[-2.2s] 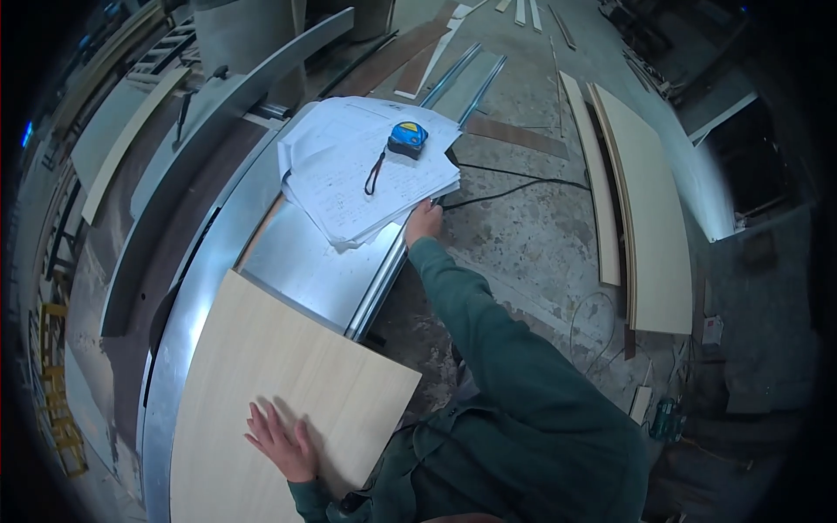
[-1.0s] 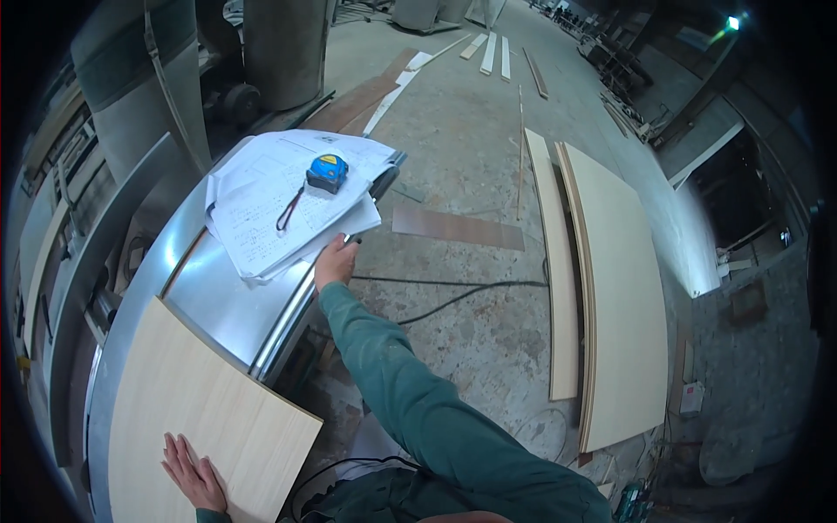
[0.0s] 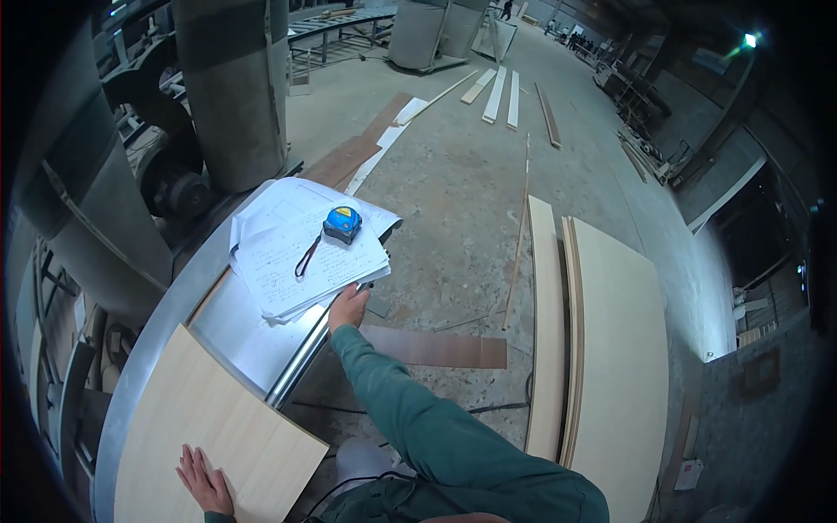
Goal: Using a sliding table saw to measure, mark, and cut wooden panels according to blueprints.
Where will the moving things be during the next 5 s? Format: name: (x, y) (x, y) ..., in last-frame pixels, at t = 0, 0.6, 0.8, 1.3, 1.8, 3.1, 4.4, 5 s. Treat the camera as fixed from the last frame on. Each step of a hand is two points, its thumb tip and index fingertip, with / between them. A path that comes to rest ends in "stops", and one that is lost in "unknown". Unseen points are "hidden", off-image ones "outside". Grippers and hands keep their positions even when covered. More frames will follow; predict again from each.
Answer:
long light wood panel: (209, 438) (257, 400) (270, 420) (308, 361) (348, 336) (282, 406) (189, 382) (161, 401)
metal sliding saw table: (249, 340) (371, 232) (409, 192) (444, 140) (228, 501) stops
left hand: (214, 475)/(196, 453) (340, 347)/(317, 323) (341, 336)/(311, 324) (317, 330)/(281, 344) (391, 247)/(360, 256) (303, 465)/(315, 509) (204, 448)/(193, 463) (204, 440)/(189, 448)
right hand: (353, 284)/(354, 293) (459, 189)/(453, 201) (479, 169)/(476, 183) (488, 146)/(494, 144) (514, 145)/(513, 135) (463, 273)/(438, 247) (376, 272)/(343, 248) (359, 262)/(341, 239)

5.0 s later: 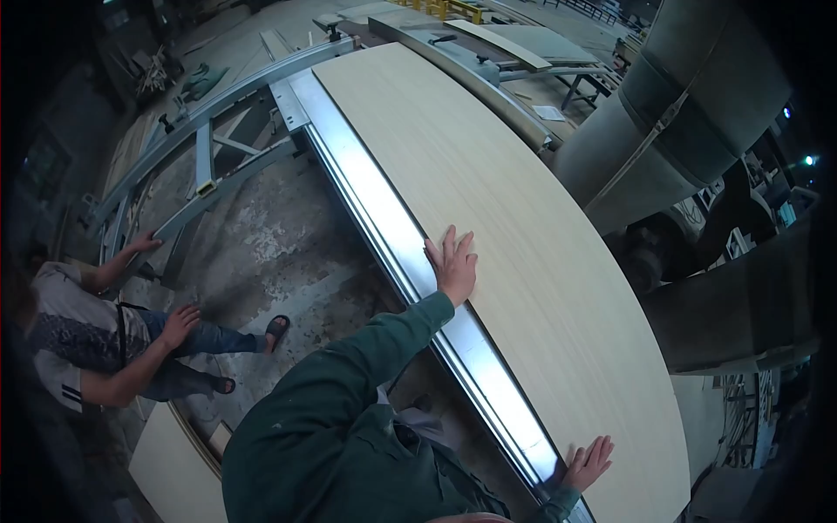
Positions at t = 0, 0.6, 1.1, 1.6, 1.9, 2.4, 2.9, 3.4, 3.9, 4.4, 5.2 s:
long light wood panel: (517, 229) (460, 174) (459, 168) (460, 167) (460, 173) (463, 163) (444, 149) (458, 160) (451, 161) (440, 155) (497, 209)
left hand: (472, 257)/(467, 235) (386, 140)/(369, 126) (389, 134)/(375, 122) (392, 139)/(377, 128) (391, 139)/(378, 126) (393, 134)/(380, 125) (382, 132)/(370, 123) (387, 128)/(376, 119) (375, 119)/(364, 112) (368, 117)/(361, 111) (449, 201)/(443, 189)
right hand: (573, 448)/(595, 435) (542, 370)/(562, 360) (554, 358)/(571, 348) (585, 301)/(604, 293) (609, 241)/(614, 258) (603, 230)/(613, 237) (481, 296)/(508, 263) (510, 338)/(549, 316) (492, 330)/(530, 305) (482, 307)/(519, 284) (555, 426)/(594, 398)

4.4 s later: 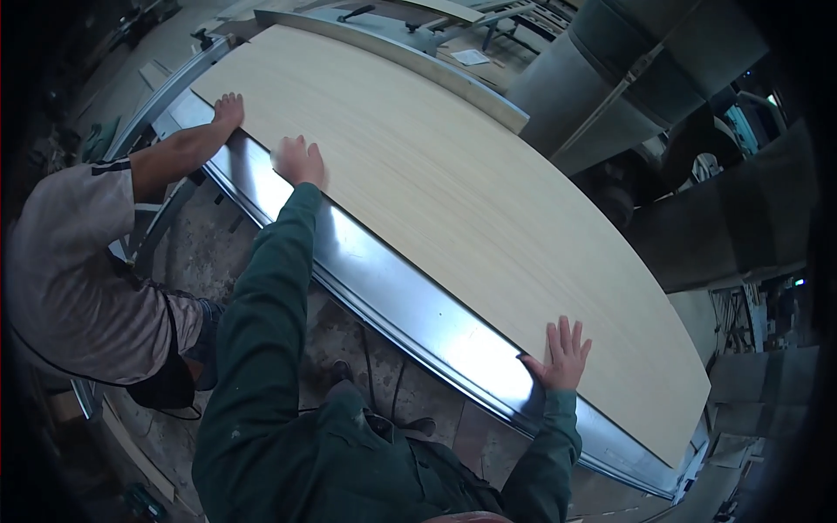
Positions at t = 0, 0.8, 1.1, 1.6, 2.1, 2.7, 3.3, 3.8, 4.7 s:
long light wood panel: (438, 190) (526, 255) (512, 244) (514, 237) (493, 224) (467, 209) (449, 183) (442, 202) (466, 219)
left hand: (321, 148)/(309, 139) (464, 252)/(453, 238) (444, 237)/(433, 225) (418, 215)/(407, 200) unknown
right hand: (523, 361)/(556, 326) (599, 432)/(630, 400) (597, 425)/(628, 393) (588, 413)/(618, 382) unknown

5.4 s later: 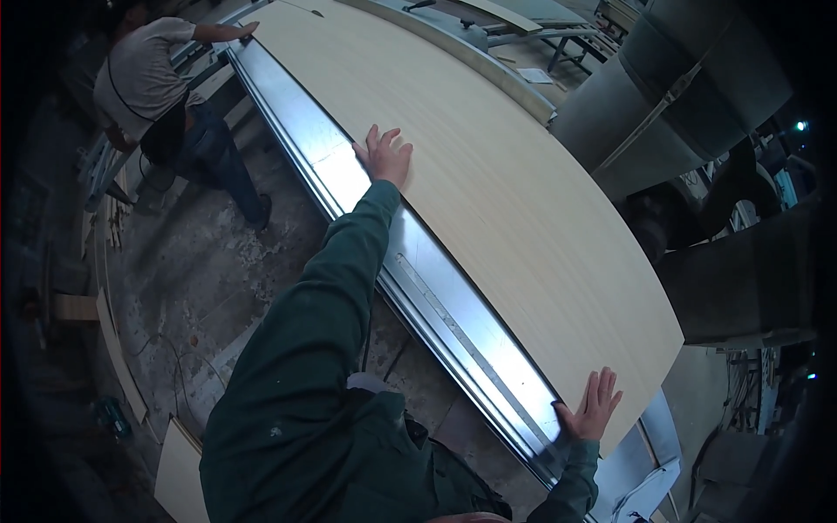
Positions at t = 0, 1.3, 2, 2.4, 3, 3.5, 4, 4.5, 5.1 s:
long light wood panel: (445, 137) (426, 114) (429, 110) (421, 101) (403, 90) (386, 74) (374, 69) (350, 61) (340, 43)
left hand: (409, 147)/(398, 133) (359, 96)/(348, 85) (441, 184)/(430, 167) (436, 174)/(427, 162) unknown
right hand: (555, 405)/(596, 371) (509, 336)/(554, 298) (481, 291)/(524, 257) (517, 299)/(539, 267) (520, 272)/(531, 239) (492, 232)/(504, 203) (466, 205)/(478, 178) (443, 180)/(457, 155) (405, 133)/(416, 115)

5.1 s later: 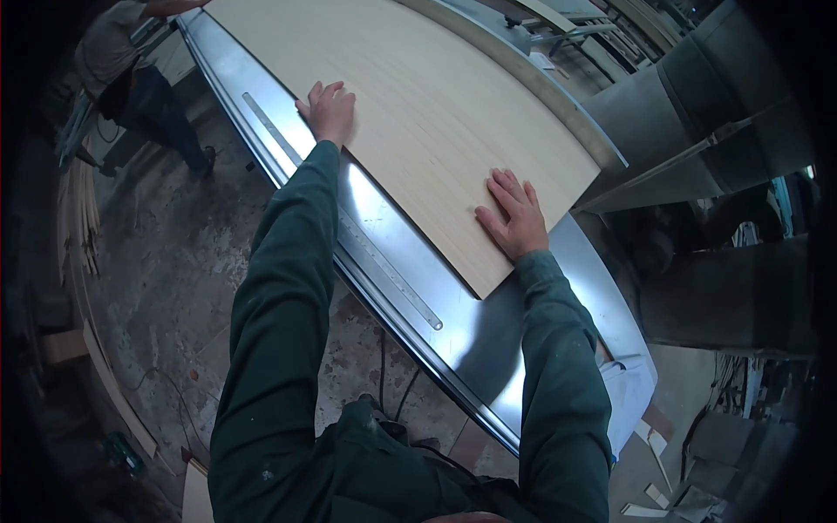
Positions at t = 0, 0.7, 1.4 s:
long light wood panel: (373, 52) (370, 42) (342, 26)
left hand: (350, 96)/(339, 86) (475, 226)/(458, 180) (443, 175)/(427, 129)
right hand: (481, 213)/(491, 182) (449, 161)/(451, 145) (505, 110)/(494, 87)

